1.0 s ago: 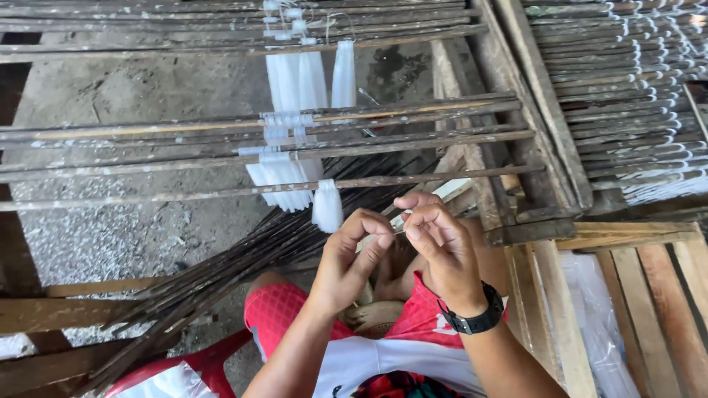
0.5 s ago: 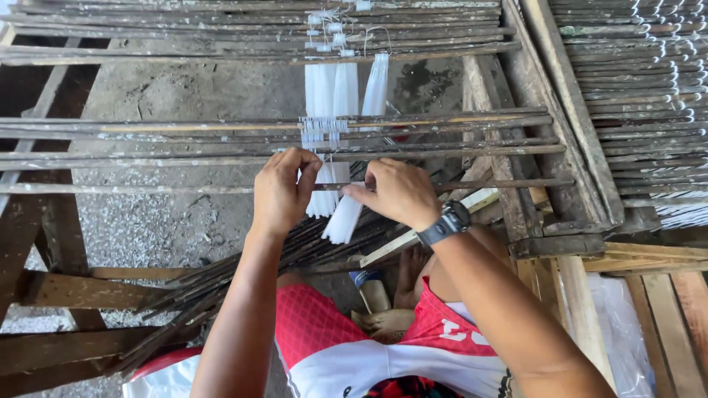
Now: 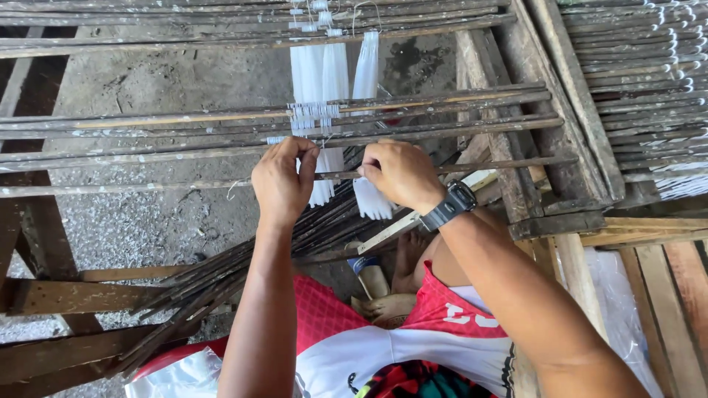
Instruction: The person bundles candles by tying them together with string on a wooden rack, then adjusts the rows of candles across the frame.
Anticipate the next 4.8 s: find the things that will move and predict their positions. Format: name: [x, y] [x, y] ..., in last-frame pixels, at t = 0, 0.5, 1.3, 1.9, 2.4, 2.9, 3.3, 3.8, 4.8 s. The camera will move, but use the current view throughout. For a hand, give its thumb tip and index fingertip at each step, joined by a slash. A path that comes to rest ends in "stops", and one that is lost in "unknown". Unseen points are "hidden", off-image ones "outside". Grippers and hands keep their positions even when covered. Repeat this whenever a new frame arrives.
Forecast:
small bundle of white candles: [372, 198] [338, 205] [346, 202] [355, 199] [370, 195] [366, 180] [382, 193] [363, 197] [359, 200]
thin white string: [335, 174] [342, 173] [358, 170] [360, 170] [365, 168] [367, 170] [366, 170] [346, 172] [362, 170]
left hand: [313, 148]/[311, 155] [315, 152]/[314, 158] [346, 164]/[341, 167] [342, 170]/[339, 170] [357, 167]/[354, 171] [368, 176]/[361, 174] [359, 173]/[355, 172] [332, 167]/[334, 171] [339, 174]/[338, 171]
right hand: [364, 169]/[372, 175] [371, 169]/[376, 170] [374, 168]/[375, 166] [372, 171]/[374, 169] [372, 169]/[373, 169] [391, 172]/[372, 171] [387, 174]/[373, 173] [355, 173]/[375, 172] [375, 167]/[378, 171]

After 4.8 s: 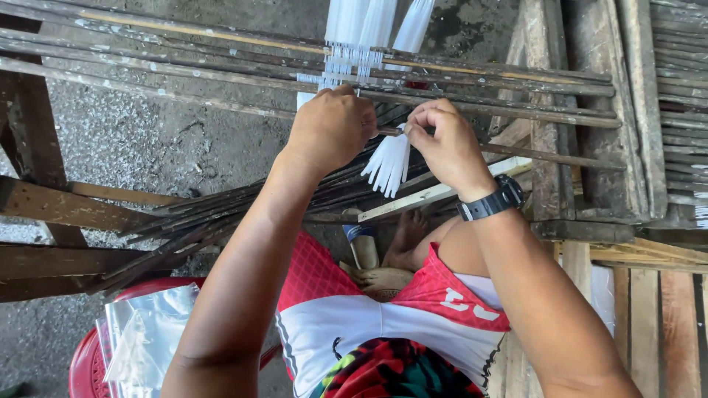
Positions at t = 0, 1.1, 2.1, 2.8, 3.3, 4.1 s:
small bundle of white candles: [388, 160] [398, 142] [405, 155] stops
thin white string: [394, 129] [402, 124] [433, 116] [479, 100] [452, 95] [475, 75]
left hand: [367, 129]/[367, 126] [394, 130]/[385, 137] [361, 157]/[353, 158] [463, 107]/[463, 107] [459, 88]/[455, 70] [456, 88]/[455, 92]
right hand: [409, 129]/[411, 134] [440, 130]/[411, 119] [455, 108]/[451, 114] [481, 98]/[479, 96] [443, 96]/[444, 90] [467, 78]/[464, 77]

